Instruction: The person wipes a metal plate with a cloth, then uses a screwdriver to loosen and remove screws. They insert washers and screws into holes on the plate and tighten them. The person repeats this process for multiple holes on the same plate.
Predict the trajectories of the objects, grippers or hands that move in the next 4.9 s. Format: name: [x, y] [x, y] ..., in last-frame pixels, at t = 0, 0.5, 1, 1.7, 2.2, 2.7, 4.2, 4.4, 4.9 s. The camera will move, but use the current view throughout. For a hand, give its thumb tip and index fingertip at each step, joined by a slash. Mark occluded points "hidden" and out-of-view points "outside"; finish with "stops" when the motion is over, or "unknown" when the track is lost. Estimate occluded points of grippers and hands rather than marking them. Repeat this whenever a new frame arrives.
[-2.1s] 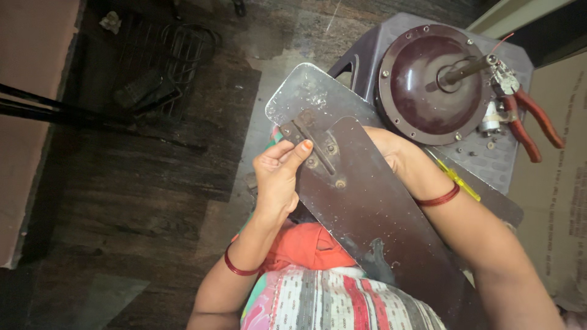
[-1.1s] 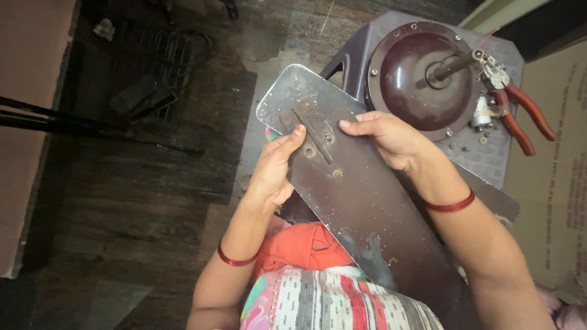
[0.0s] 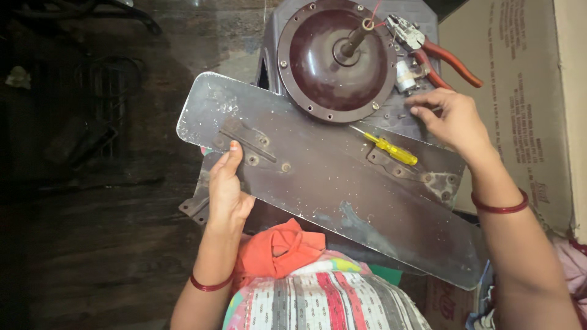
small metal washer: hidden [414, 104] [357, 117] [262, 139] [266, 141] stops
small metal nut: hidden hidden hidden hidden hidden hidden [391, 118] [386, 116] [389, 102]
right hand: [417, 110]/[412, 99] [417, 105]/[425, 96] [357, 132]/[355, 126] [269, 138]/[264, 129] [280, 152]/[268, 136] [271, 149]/[266, 139] [395, 118]/[395, 108] [390, 120]/[390, 111] [386, 108]/[388, 100]

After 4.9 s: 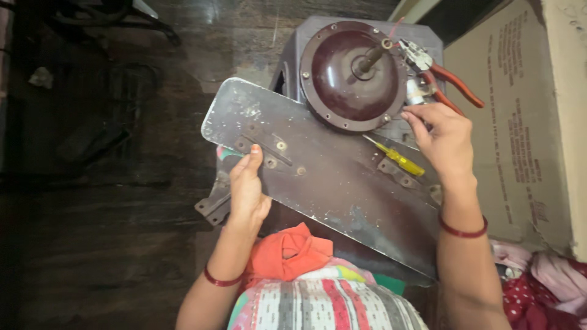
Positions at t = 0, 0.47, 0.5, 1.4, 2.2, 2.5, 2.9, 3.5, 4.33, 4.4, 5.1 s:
small metal nut: [404, 113] [284, 147] stops
right hand: [401, 118]/[403, 111] [294, 153]/[287, 143] [293, 154]/[286, 143] [287, 153]/[285, 144] [290, 156]/[286, 138] [287, 156]/[285, 142] [288, 159]/[289, 147] [285, 159]/[293, 146] [288, 157]/[286, 143] [287, 155]/[292, 145] [288, 152]/[291, 142]

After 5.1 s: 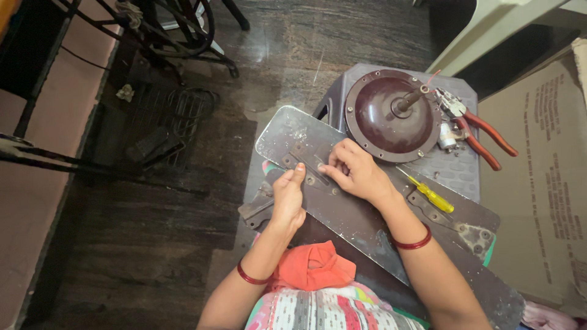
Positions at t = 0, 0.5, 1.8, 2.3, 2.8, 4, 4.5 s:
brown fan blade with metal bracket: [390, 228] [389, 227] [389, 221] [387, 230] [387, 227] [372, 244] [372, 244]
small metal nut: [320, 166] hidden hidden [318, 166] [321, 163] [332, 170] [332, 169]
right hand: [325, 171]/[329, 163] [326, 170]/[323, 161] [322, 170]/[323, 162] [435, 167]/[443, 165] [434, 163]/[434, 161] [332, 169]/[321, 171] [333, 163]/[319, 166]

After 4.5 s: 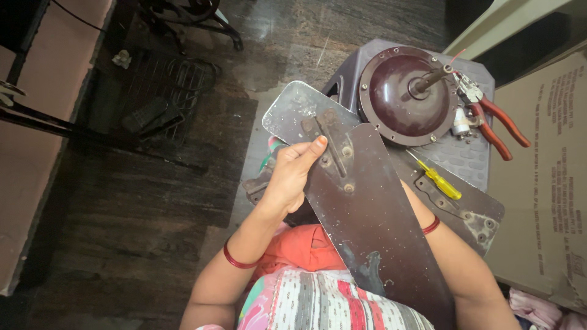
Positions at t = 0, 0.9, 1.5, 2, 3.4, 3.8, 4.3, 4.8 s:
small metal washer: hidden hidden hidden hidden [325, 159] [323, 162] [322, 167] [321, 170]
left hand: [319, 140]/[332, 152] [314, 143]/[324, 149] [316, 148]/[320, 152] stops
right hand: [345, 146]/[330, 148] [511, 129]/[501, 126] [444, 140]/[451, 134] [446, 147]/[450, 142] [328, 158]/[328, 151] [325, 165]/[326, 154] [327, 164]/[328, 154] [322, 180]/[325, 168]

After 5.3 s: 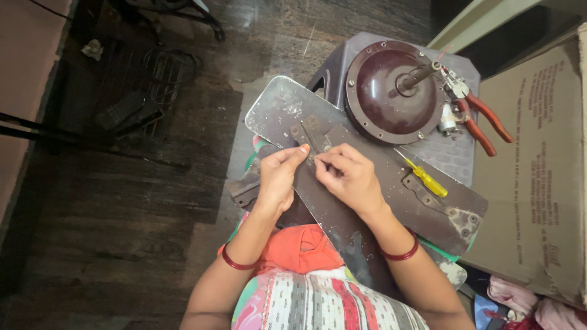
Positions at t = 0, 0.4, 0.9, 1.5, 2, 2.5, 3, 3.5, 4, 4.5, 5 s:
small metal nut: hidden hidden hidden hidden hidden hidden hidden [462, 135] [458, 136] [394, 146] [313, 158]
right hand: [317, 166]/[318, 157] [317, 159]/[318, 151] [318, 168]/[319, 154] [318, 162]/[319, 158] [321, 154]/[322, 148] [462, 129]/[464, 124] [439, 138]/[446, 127] [476, 144]/[468, 133] [460, 139]/[468, 134] [371, 167]/[374, 158] [315, 169]/[316, 156]

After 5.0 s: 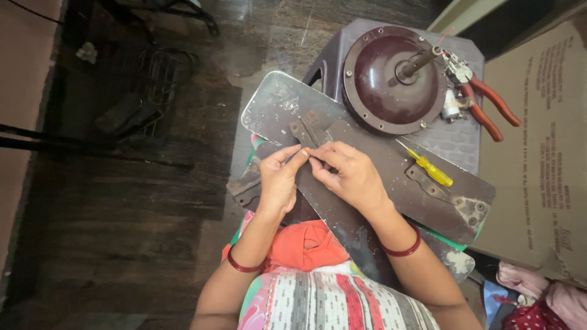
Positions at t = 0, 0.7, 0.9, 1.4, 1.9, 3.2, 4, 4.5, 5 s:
right hand: [312, 165]/[312, 152] [315, 163]/[315, 153] [314, 162]/[314, 153] [317, 164]/[315, 151] [312, 171]/[320, 151] [322, 177]/[326, 156] [321, 172]/[322, 153] [319, 168]/[325, 154] [313, 165]/[318, 150]

